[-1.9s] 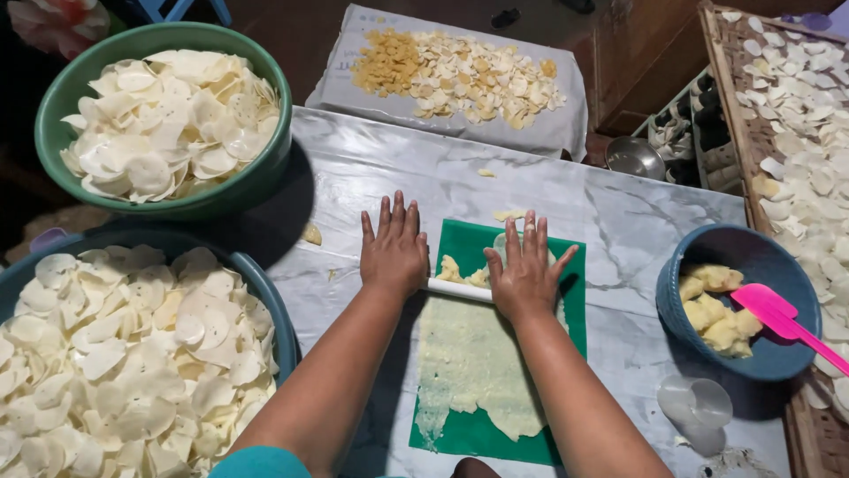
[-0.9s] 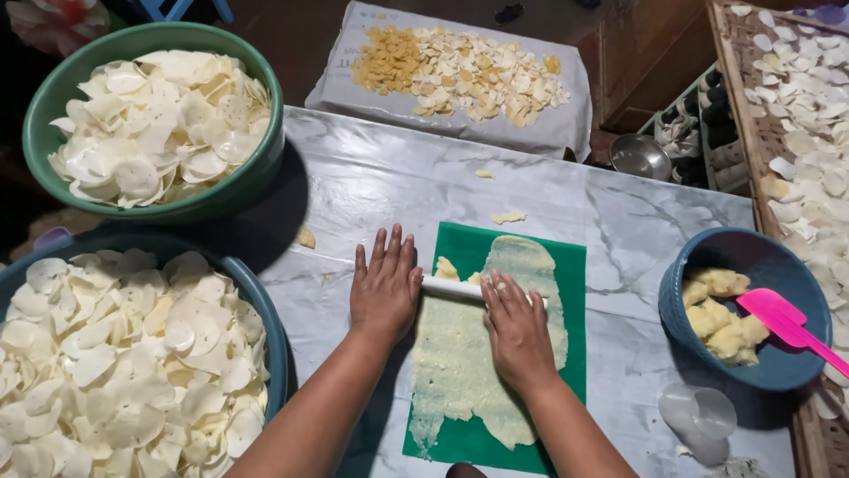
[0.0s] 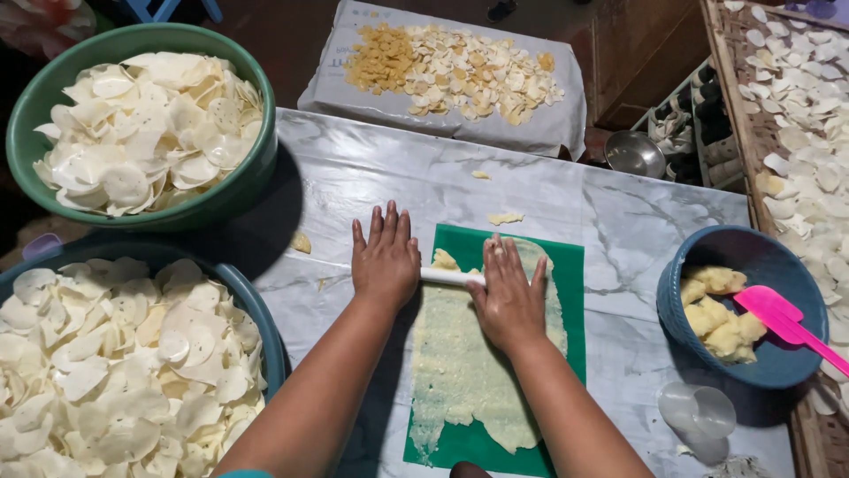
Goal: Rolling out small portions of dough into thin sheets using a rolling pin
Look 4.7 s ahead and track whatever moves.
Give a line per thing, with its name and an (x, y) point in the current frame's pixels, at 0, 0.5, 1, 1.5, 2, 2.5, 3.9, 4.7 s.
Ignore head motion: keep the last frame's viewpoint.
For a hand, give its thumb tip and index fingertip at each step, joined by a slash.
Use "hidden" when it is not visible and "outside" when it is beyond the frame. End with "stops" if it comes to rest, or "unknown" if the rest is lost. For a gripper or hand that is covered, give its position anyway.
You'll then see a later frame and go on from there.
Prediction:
white rolling pin: (455, 278) (465, 294) (460, 263) (462, 283) (463, 254) (466, 249) (464, 243) (465, 239)
left hand: (417, 240)/(406, 215) (421, 277)/(410, 243) (428, 222)/(414, 194) (426, 240)/(411, 214) (424, 211)/(412, 185) (423, 211)/(410, 184) (426, 220)/(411, 192) (427, 206)/(415, 184)
right hand: (463, 280)/(486, 243) (469, 326)/(494, 282) (471, 257)/(492, 224) (488, 301)/(487, 276) (480, 258)/(494, 224) (477, 253)/(498, 219) (504, 263)/(495, 239) (503, 257)/(495, 237)

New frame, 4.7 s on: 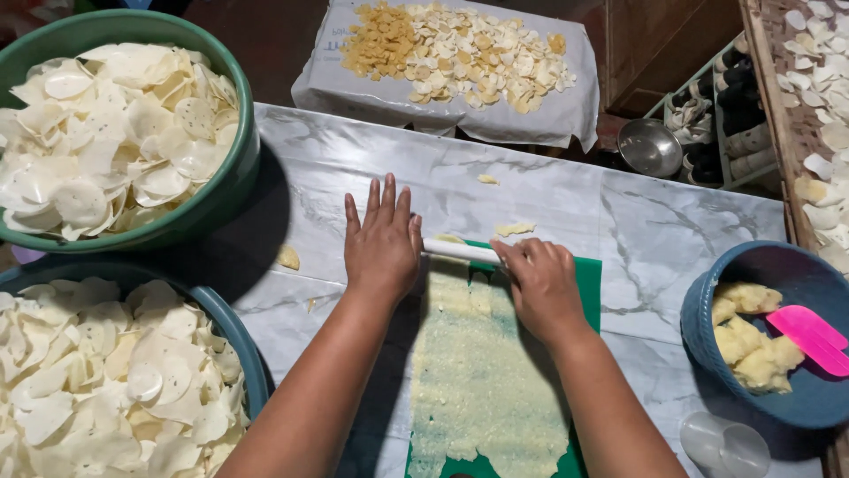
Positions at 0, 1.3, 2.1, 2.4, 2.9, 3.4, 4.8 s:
white rolling pin: (463, 251) (449, 328) (440, 391) (445, 400) (467, 286) (477, 289) (448, 345)
left hand: (421, 216)/(408, 191) (408, 290)/(399, 256) (398, 379)/(391, 338) (379, 400)/(397, 382) (423, 288)/(418, 263) (438, 283)/(427, 245) (397, 374)/(395, 356)
right hand: (504, 269)/(496, 247) (486, 317)/(509, 275) (467, 399)/(479, 353) (502, 424)/(486, 397) (488, 303)/(509, 262) (484, 315)/(517, 270) (620, 377)/(617, 371)

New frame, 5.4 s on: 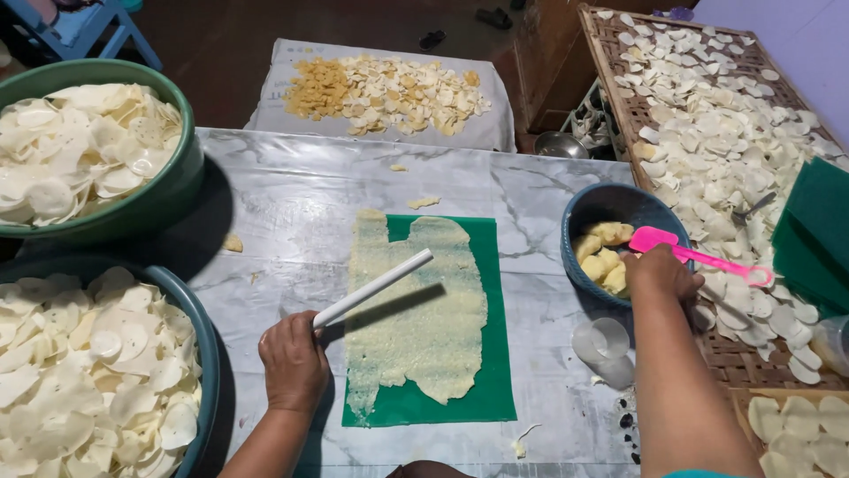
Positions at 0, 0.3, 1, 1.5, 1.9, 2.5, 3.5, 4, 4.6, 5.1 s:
white rolling pin: (361, 296) (360, 296) (355, 289) (344, 284) (365, 338) (373, 363) (373, 384) (370, 373) (377, 374) (379, 364)
small oblong dough piece: hidden hidden (674, 252) (357, 370) (341, 389) stops
left hand: (316, 339)/(317, 316) (316, 337)/(317, 317) (309, 338)/(310, 318) (301, 331)/(297, 320) (309, 357)/(308, 342) (326, 368)/(338, 357) (335, 373)/(325, 335) (328, 357)/(318, 326) (340, 383)/(333, 344) (339, 354)/(330, 322)
right hand: (622, 251)/(655, 260) (622, 255)/(649, 257) (670, 243)/(680, 240) (369, 374)/(376, 354) (390, 374)/(399, 353) (411, 378)/(402, 357) (399, 392)/(407, 351) (392, 380)/(402, 337) (413, 385)/(412, 351) (402, 373)/(413, 334)

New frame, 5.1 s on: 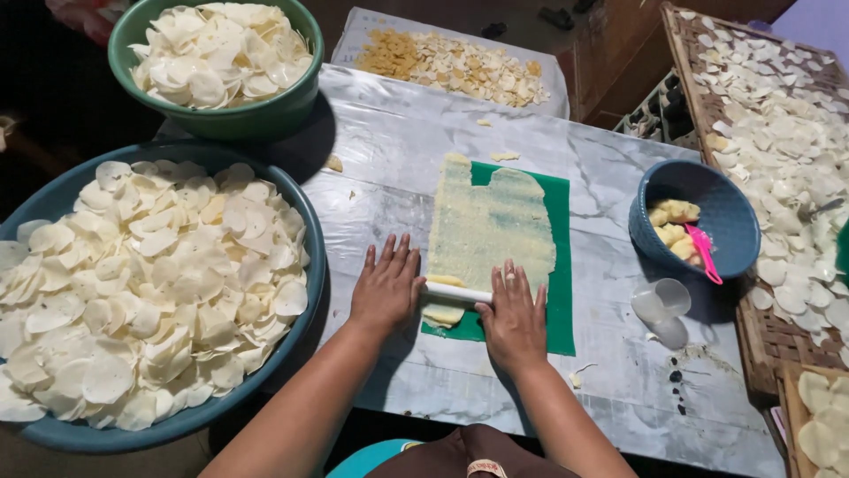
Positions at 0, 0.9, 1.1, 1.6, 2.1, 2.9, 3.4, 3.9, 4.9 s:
white rolling pin: (459, 293) (456, 297) (452, 305) (456, 315) (455, 311) (449, 322) (456, 300) (456, 270) (467, 246)
left hand: (426, 279)/(416, 252) (415, 257)/(406, 221) (419, 278)/(411, 246) (405, 307)/(417, 297) (400, 307)/(410, 294) (407, 313)/(407, 281) (408, 301)/(412, 271) (427, 232)/(419, 209) (441, 235)/(437, 217)
right hand: (479, 305)/(494, 271) (487, 268)/(504, 244) (480, 297)/(492, 266) (500, 338)/(495, 313) (500, 336)/(495, 309) (479, 339)/(498, 301) (489, 326)/(497, 290) (475, 249)/(496, 224) (500, 252)/(496, 237)

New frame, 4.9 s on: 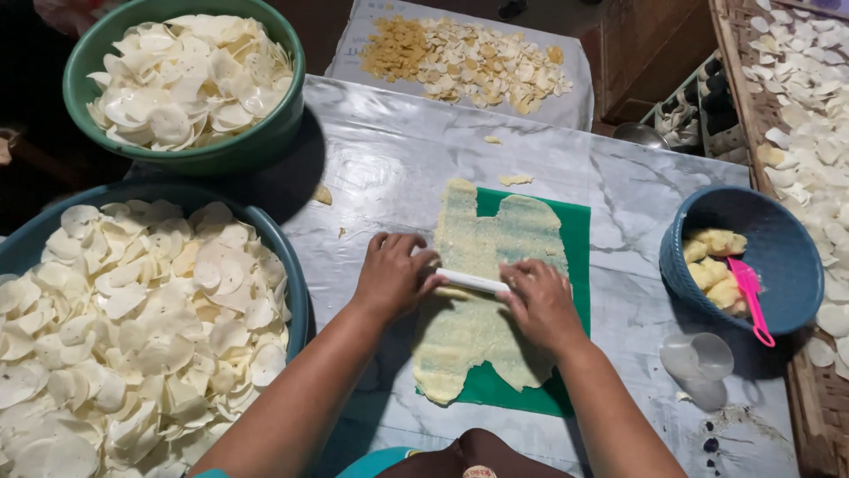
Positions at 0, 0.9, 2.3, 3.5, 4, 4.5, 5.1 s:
white rolling pin: (471, 281) (463, 315) (457, 351) (486, 304) (489, 273) (493, 314) (492, 321)
pink spatula: (751, 296) (751, 296) (751, 296) (751, 296) (751, 296) (751, 296) (770, 278)
left hand: (442, 271)/(437, 250) (428, 255)/(419, 221) (423, 305)/(413, 265) (454, 304)/(439, 264) (467, 237)/(452, 207) (456, 317)/(459, 286) (449, 320)/(453, 292)
right hand: (507, 288)/(504, 269) (496, 274)/(513, 250) (493, 312)/(510, 286) (504, 320)/(531, 284) (509, 254)/(533, 222) (549, 341)/(547, 313) (792, 302)/(783, 279)

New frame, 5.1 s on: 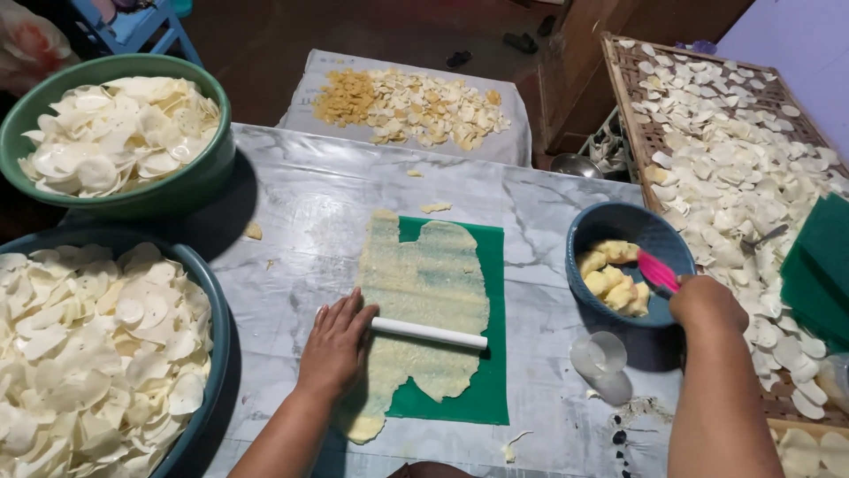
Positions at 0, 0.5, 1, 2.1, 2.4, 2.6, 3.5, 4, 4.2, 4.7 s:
white rolling pin: (414, 331) (417, 329) (417, 328) (411, 330) (394, 300) (385, 314) (398, 357) (399, 352) (404, 361) (402, 387)
pink spatula: (662, 274) (653, 258) (645, 284) (613, 267) stops
small dough lump: hidden hidden hidden (668, 255) (502, 324) (387, 382) (365, 398) stops
left hand: (372, 331)/(376, 305) (372, 333)/(377, 305) (373, 331)/(377, 303) (364, 330)/(367, 317) (350, 324)/(344, 310) (336, 333)/(334, 319) (362, 350)/(360, 316) (369, 338)/(367, 308) (367, 358)/(367, 326) (366, 364)/(363, 326)
right hand: (683, 294)/(677, 275) (672, 277)/(673, 272) (628, 267)/(641, 252) (662, 260)/(666, 247) (517, 319)/(515, 300) (405, 376)/(409, 364) (426, 357)/(438, 320) (426, 354)/(445, 317) (427, 376)/(447, 337) (429, 381)/(446, 341)

